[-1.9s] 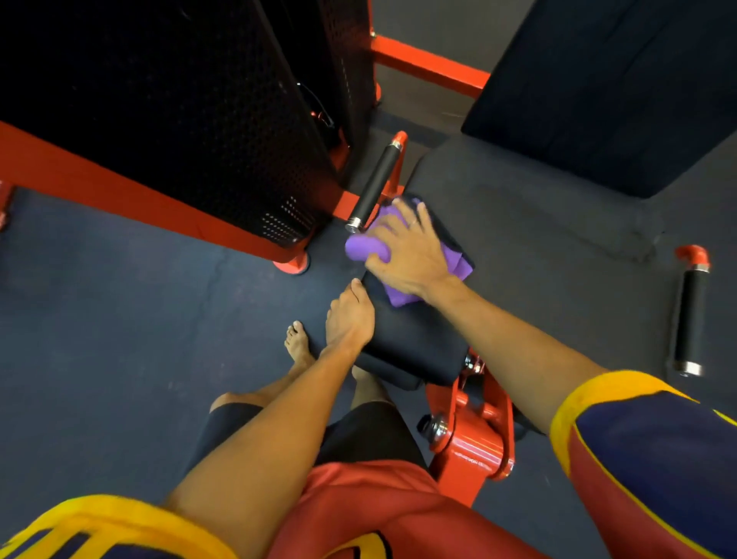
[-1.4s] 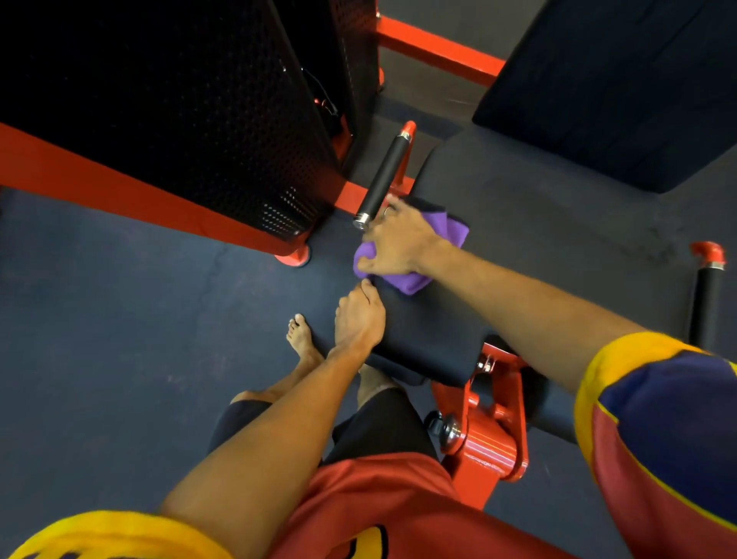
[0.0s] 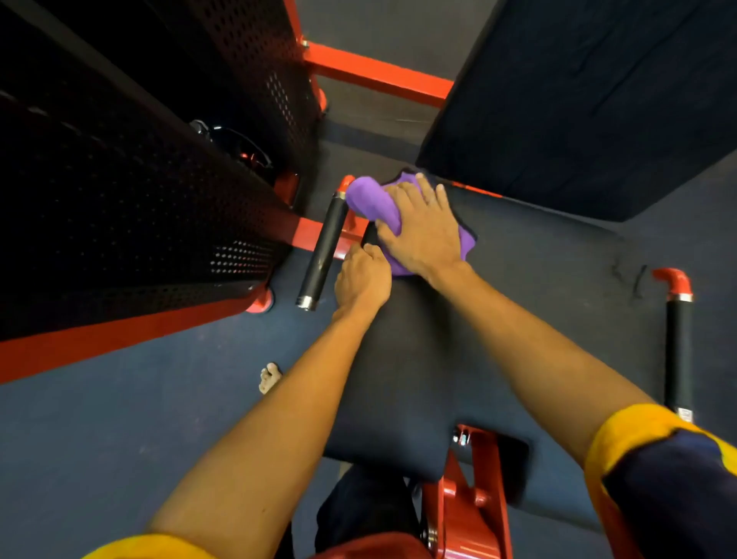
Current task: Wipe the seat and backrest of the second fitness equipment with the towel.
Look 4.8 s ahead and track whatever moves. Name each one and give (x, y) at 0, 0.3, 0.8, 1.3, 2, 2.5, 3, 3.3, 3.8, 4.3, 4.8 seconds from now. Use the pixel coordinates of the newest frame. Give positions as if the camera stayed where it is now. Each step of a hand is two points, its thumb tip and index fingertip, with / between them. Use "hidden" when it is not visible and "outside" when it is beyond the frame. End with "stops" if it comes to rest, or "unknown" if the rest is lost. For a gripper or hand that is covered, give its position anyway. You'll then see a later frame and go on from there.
purple microfiber towel: (411, 224) (425, 200) (455, 210) (439, 204) (446, 206) (449, 214) (485, 237) (480, 284) (495, 296) (499, 272) (508, 230)
left hand: (362, 249)/(363, 256) (376, 211)/(376, 213) (383, 211)/(376, 213) (382, 210)/(373, 210) (381, 209)/(377, 211) (381, 210)/(376, 214) (382, 203)/(378, 211) (383, 189)/(381, 198) (447, 196)/(453, 181) (461, 214)/(463, 181) (461, 209)/(462, 185)
right hand: (383, 222)/(395, 196) (396, 183)/(410, 173) (429, 191)/(447, 182) (406, 186)/(425, 176) (417, 178)/(439, 181) (416, 188)/(442, 181) (460, 212)/(494, 201) (455, 269)/(485, 246) (474, 279)/(509, 259) (475, 257)/(506, 233) (501, 196)/(517, 200)

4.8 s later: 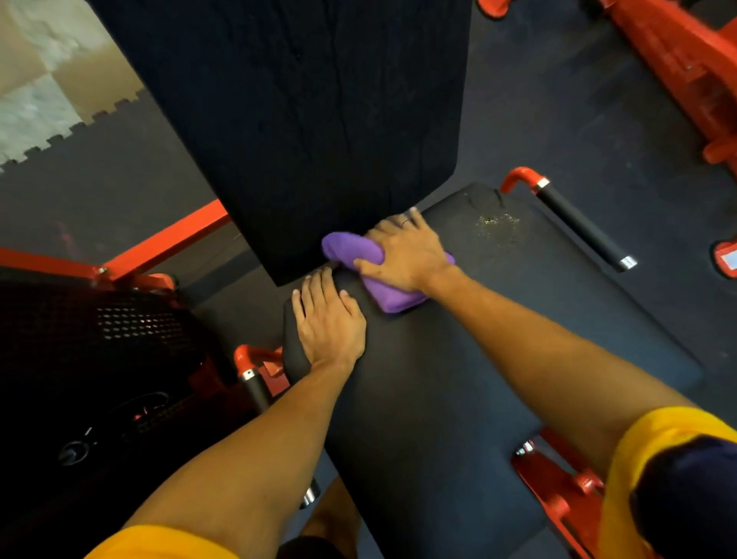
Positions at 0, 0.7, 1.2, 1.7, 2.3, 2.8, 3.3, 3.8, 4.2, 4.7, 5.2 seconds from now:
purple microfiber towel: (389, 270) (416, 254) (470, 242) (501, 237) (480, 212) (478, 212) (466, 219) (455, 230) (464, 243) (412, 295) (361, 348)
left hand: (341, 294)/(324, 272) (343, 295)/(326, 273) (374, 268)/(355, 244) (419, 251)/(392, 229) (421, 252)/(397, 226) (421, 253)/(396, 226) (418, 254)/(395, 229) (417, 249)/(397, 229) (418, 250)/(398, 231) (341, 287)/(320, 266) (309, 370)/(275, 358)
right hand: (358, 258)/(372, 239) (385, 253)/(404, 226) (445, 235)/(465, 191) (481, 228)/(495, 197) (450, 198)/(465, 195) (441, 203)/(459, 198) (436, 202)/(448, 200) (425, 230)/(439, 197) (434, 237)/(452, 207) (387, 301)/(394, 260) (334, 368)/(329, 321)

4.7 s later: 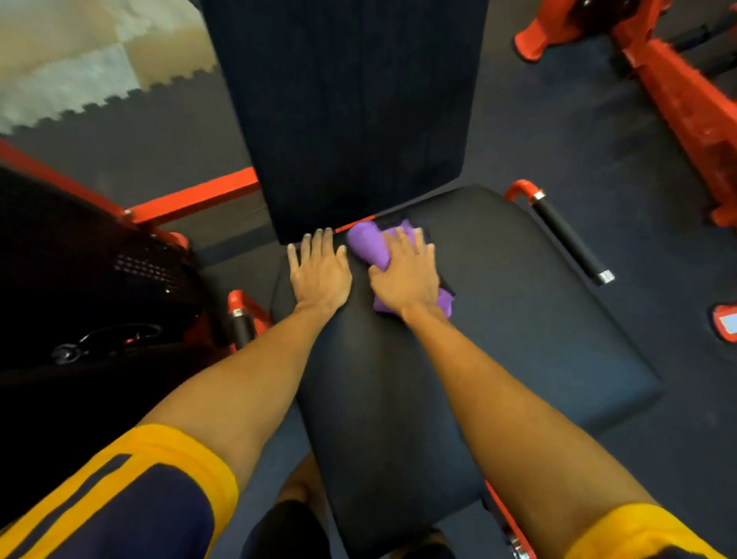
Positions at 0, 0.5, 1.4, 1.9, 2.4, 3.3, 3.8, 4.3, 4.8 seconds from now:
purple microfiber towel: (400, 267) (344, 303) (327, 402) (355, 390) (391, 242) outside hidden outside outside
left hand: (337, 251)/(322, 230) (293, 315)/(264, 301) (272, 407)/(312, 408) (340, 394)/(341, 373) (366, 257)/(289, 210) unknown
right hand: (375, 267)/(389, 233) (315, 314)/(319, 274) (296, 405)/(292, 370) (377, 343)/(384, 272) (409, 148)/(433, 123) unknown

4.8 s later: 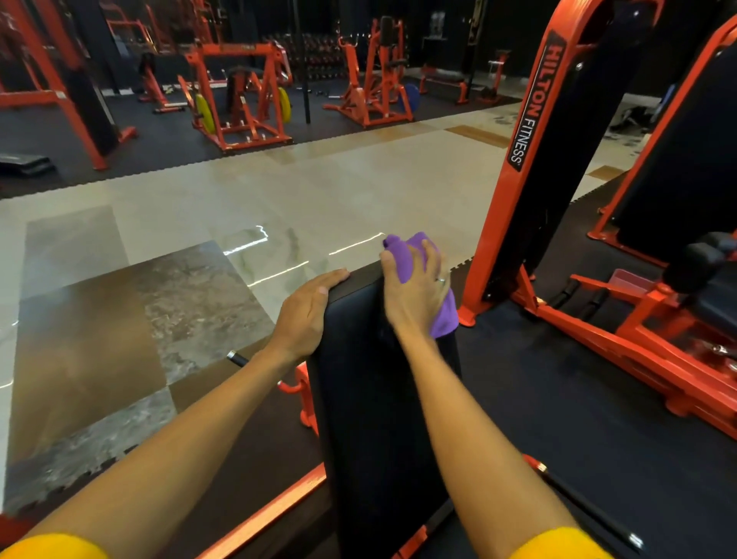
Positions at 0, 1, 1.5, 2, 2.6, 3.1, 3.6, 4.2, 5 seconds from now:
purple microfiber towel: (421, 286) (426, 272) (436, 297) (443, 321) (402, 335) (378, 354) (361, 380) (362, 409) (385, 381)
left hand: (321, 285)/(345, 273) (379, 276)/(392, 255) (377, 275)/(393, 254) (375, 274)/(391, 255) (340, 289)/(355, 274) (336, 286)/(354, 275) (337, 287)/(355, 276) (333, 282)/(354, 273) (343, 284)/(356, 273)
right hand: (386, 253)/(408, 247) (428, 233)/(421, 250) (419, 247)/(444, 244) (441, 287)/(461, 278) (366, 313)/(397, 285) (333, 346)/(363, 311) (314, 385)/(336, 346) (322, 415)/(332, 377) (358, 354)/(394, 334)

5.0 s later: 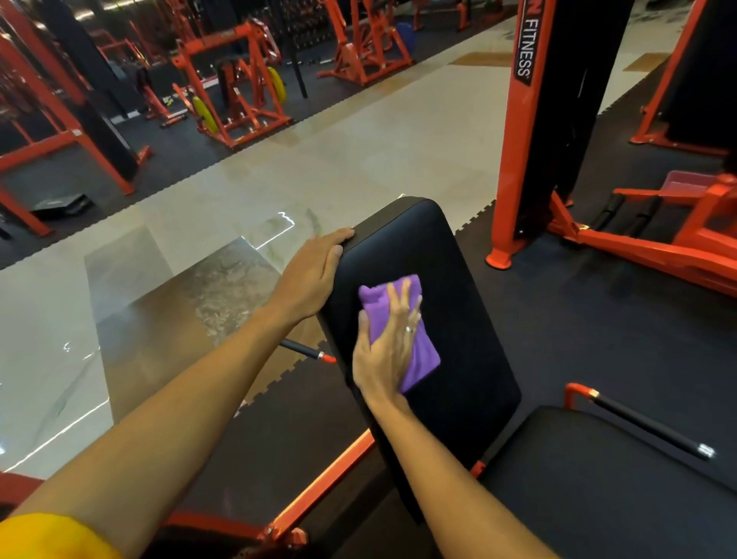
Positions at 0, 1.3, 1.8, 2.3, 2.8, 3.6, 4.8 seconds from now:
purple microfiber towel: (398, 332) (480, 303) (482, 303) (451, 356) (428, 390) (404, 384) (454, 385)
left hand: (336, 246)/(349, 231) (429, 294)/(439, 247) (430, 294)/(440, 247) (428, 293)/(438, 247) (425, 298)/(439, 256) (402, 332)/(422, 294) (440, 327)/(461, 297)
right hand: (366, 310)/(400, 285) (477, 270)/(483, 270) (482, 272)/(485, 276) (431, 336)/(463, 323) (411, 369)/(437, 356) (370, 375)/(407, 352) (445, 358)/(477, 353)

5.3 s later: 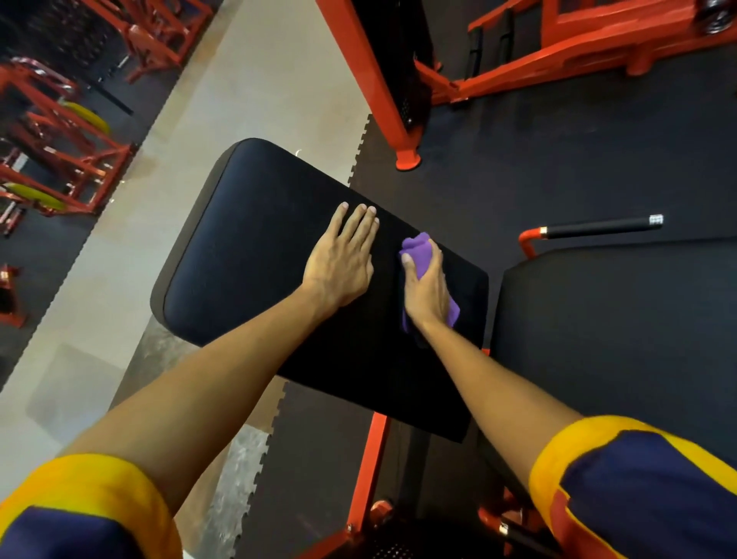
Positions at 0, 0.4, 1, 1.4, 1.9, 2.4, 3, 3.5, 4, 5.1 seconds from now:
purple microfiber towel: (427, 286) (417, 264) (421, 244) (423, 235) (432, 272) (421, 328) (420, 390) (412, 399) (443, 351) (464, 278)
left hand: (376, 253)/(376, 212) (380, 250)/(380, 210) (382, 247)/(383, 206) (384, 247)/(383, 206) (385, 247)/(385, 206) (388, 276)/(389, 235) (391, 312)/(395, 272) (394, 314)/(398, 273) (406, 300)/(411, 262) (424, 269)/(428, 237)
right hand: (406, 255)/(426, 242) (394, 233)/(409, 218) (395, 214)/(404, 208) (396, 200)/(404, 202) (420, 234)/(430, 232) (400, 305)/(423, 288) (395, 381)/(423, 361) (387, 397)/(412, 370) (433, 323)/(455, 310) (454, 253)/(465, 249)

